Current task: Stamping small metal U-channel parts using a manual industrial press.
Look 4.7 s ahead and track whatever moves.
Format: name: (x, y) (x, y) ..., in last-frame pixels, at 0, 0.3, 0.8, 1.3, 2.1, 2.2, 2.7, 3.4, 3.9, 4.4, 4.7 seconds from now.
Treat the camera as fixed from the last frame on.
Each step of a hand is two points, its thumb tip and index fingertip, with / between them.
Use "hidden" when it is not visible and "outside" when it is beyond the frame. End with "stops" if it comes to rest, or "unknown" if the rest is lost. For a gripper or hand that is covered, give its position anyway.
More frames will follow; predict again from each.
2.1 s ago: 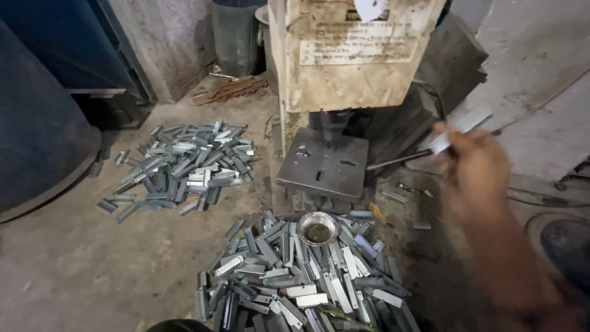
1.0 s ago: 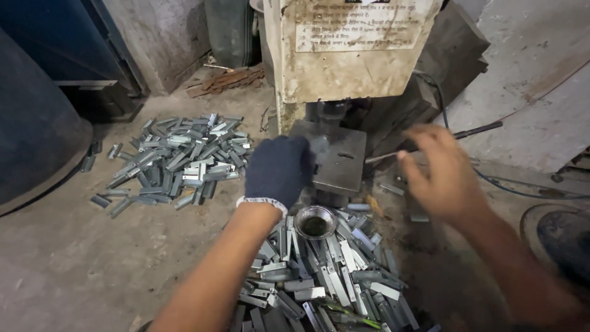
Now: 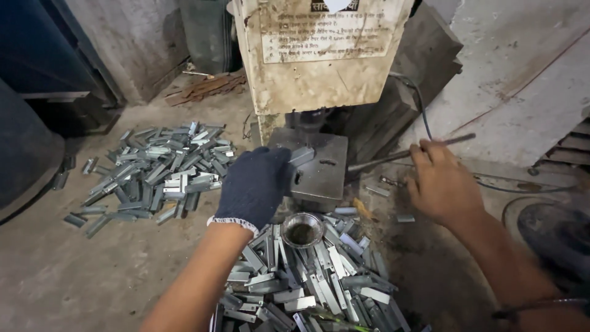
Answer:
long metal press lever: (413, 152) (400, 174) (391, 181) (393, 176) (413, 141) (414, 143) (413, 148) (399, 174) (386, 187) (414, 146) (414, 145)
left hand: (286, 171)/(284, 166) (285, 165)/(285, 163) (286, 162)/(280, 165) (291, 164)/(281, 165) (286, 168)/(280, 164) (285, 157)/(281, 154) (284, 166)/(279, 162) (284, 152)/(281, 147) (285, 149)/(283, 147) (289, 158)/(282, 151) (290, 166)/(283, 161)
right hand: (412, 181)/(416, 147) (408, 208)/(405, 169) (397, 225)/(399, 185) (405, 199)/(405, 173) (411, 177)/(411, 139) (410, 177)/(412, 140) (410, 179)/(412, 146) (408, 210)/(402, 172) (395, 226)/(390, 186) (420, 174)/(413, 143) (415, 179)/(411, 142)

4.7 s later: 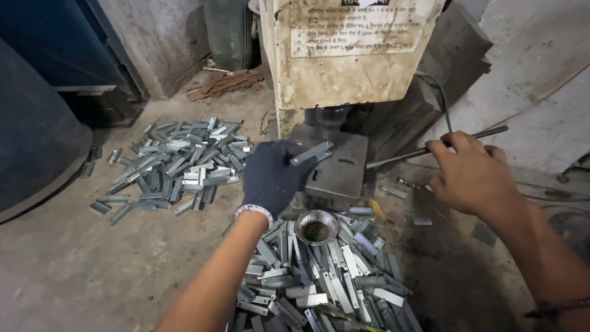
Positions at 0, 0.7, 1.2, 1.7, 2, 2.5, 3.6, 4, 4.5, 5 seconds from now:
long metal press lever: (438, 148) (438, 149) (423, 174) (416, 178) (409, 185) (436, 153) (438, 148) (424, 174) (421, 176) (408, 184)
small metal U-channel: (312, 154) (317, 153) (324, 153) (317, 148) (317, 147) (318, 152) (318, 154) (320, 153) stops
left hand: (311, 163)/(303, 157) (311, 163)/(301, 163) (321, 171)/(310, 163) (305, 150)/(302, 144) (306, 145)/(302, 144) (309, 156)/(305, 150) (309, 170)/(307, 165) (310, 162)/(303, 163) (309, 162)/(308, 158) (310, 161)/(309, 154)
right hand: (437, 182)/(435, 145) (433, 184)/(434, 146) (426, 198)/(427, 167) (419, 215)/(419, 173) (410, 226)/(414, 185) (439, 184)/(435, 148) (434, 182)/(435, 149) (428, 205)/(425, 169) (422, 209)/(420, 172) (408, 221)/(410, 184)

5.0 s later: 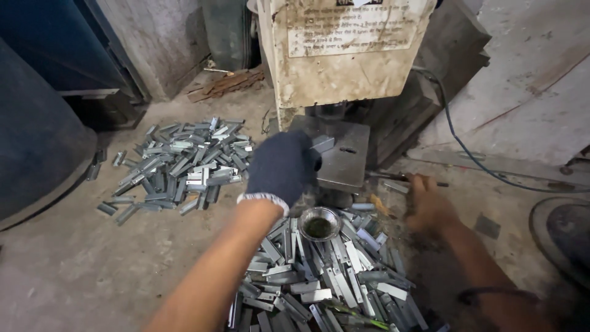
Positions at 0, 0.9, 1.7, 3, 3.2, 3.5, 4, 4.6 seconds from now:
long metal press lever: (407, 179) (442, 141) (442, 141) (442, 141) (442, 141) (432, 154) (423, 170) (407, 183)
small metal U-channel: (320, 145) (317, 150) (313, 167) hidden hidden hidden hidden hidden
small metal U-channel: hidden hidden hidden (336, 176) (316, 149) (317, 150) (320, 145) (321, 146)
left hand: (310, 156)/(309, 149) (311, 166)/(298, 137) (316, 183)/(304, 169) (328, 187)/(327, 181) (303, 161)/(304, 160) (305, 160)/(302, 159) (306, 150)/(303, 147) (314, 152)/(307, 153)
right hand: (409, 216)/(410, 179) (390, 252)/(387, 243) (354, 289)/(355, 285) (374, 188)/(373, 174) (387, 161)/(387, 151) (430, 182)/(432, 149) (428, 209)/(426, 162) (407, 219)/(408, 185)

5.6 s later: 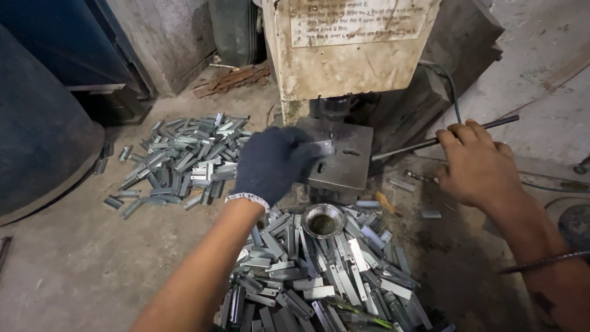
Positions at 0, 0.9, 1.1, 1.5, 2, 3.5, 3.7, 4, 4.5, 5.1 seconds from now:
long metal press lever: (446, 138) (437, 158) (444, 147) (429, 168) (419, 176) (444, 138) (447, 138) (447, 140) (432, 167) (415, 179)
small metal U-channel: (316, 149) (320, 142) (317, 145) (319, 143) (320, 140) (271, 141) (245, 113) hidden hidden hidden
left hand: (308, 149)/(306, 143) (308, 148)/(306, 141) (308, 149)/(302, 143) (309, 147)/(305, 140) (307, 139)/(305, 135) (262, 138)/(274, 134) (270, 145)/(260, 133) (316, 152)/(307, 150) (316, 145)/(307, 138) (309, 140)/(306, 136)
right hand: (445, 175)/(445, 133) (435, 194)/(437, 153) (440, 190)/(444, 144) (434, 212)/(433, 160) (417, 217)/(421, 168) (446, 172)/(447, 137) (446, 171)/(448, 136) (446, 175)/(448, 137) (436, 203)/(436, 159) (415, 221)/(417, 177)

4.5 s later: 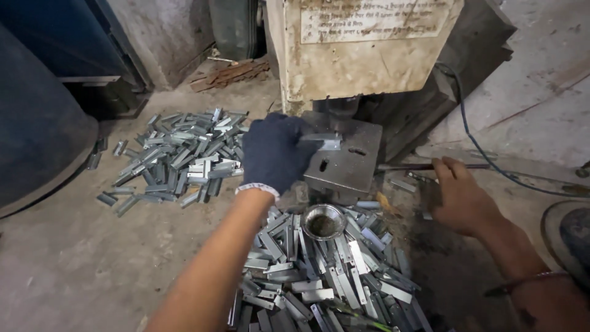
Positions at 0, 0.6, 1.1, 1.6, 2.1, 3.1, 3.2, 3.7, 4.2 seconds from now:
long metal press lever: (433, 167) (416, 179) (451, 144) (452, 140) (455, 139) (432, 165) (432, 166) (420, 177) (452, 145)
small metal U-channel: (323, 142) (322, 138) (320, 140) (328, 146) (328, 158) (322, 139) stops
left hand: (317, 144)/(307, 136) (309, 138)/(306, 133) (312, 141)/(311, 135) (319, 162)/(310, 158) (319, 165)/(315, 154) (315, 149)/(307, 145) (315, 148)/(310, 139) (316, 147)/(312, 138) (318, 155)/(313, 150)
right hand: (437, 204)/(437, 159) (415, 221)/(417, 176) (458, 178)/(453, 140) (449, 177)/(451, 136) (451, 176)/(452, 134) (431, 207)/(432, 158) (426, 206)/(430, 159) (417, 220)/(422, 171) (458, 181)/(451, 141)

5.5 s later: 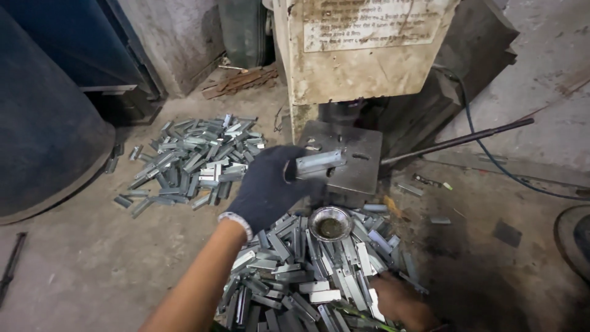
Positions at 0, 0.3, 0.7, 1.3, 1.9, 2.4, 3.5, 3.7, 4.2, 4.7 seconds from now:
long metal press lever: (458, 141) (458, 141) (458, 141) (458, 141) (458, 141) (459, 140) (435, 171) (428, 179) (419, 185) (457, 142)
small metal U-channel: (321, 162) (351, 261) hidden hidden hidden hidden hidden hidden hidden hidden
small metal U-channel: hidden hidden hidden (341, 248) (323, 143) (337, 153) (329, 145) (328, 144) (328, 142) (333, 147)
left hand: (310, 187)/(304, 157) (335, 269)/(330, 253) (224, 201)/(207, 175) (338, 256)/(345, 258) (324, 152)/(310, 147) (336, 160)/(322, 158) (317, 147)/(312, 141) (316, 146)/(312, 143) (323, 140)/(315, 136) (333, 156)/(326, 138)
right hand: (383, 294)/(369, 287) (383, 292)/(375, 292) (390, 287)/(388, 288) (374, 259)/(361, 256) (421, 166)/(412, 155) (461, 167)/(473, 129) (442, 214)/(453, 164) (434, 225)/(444, 172) (431, 217)/(431, 182) (473, 175)/(474, 133)

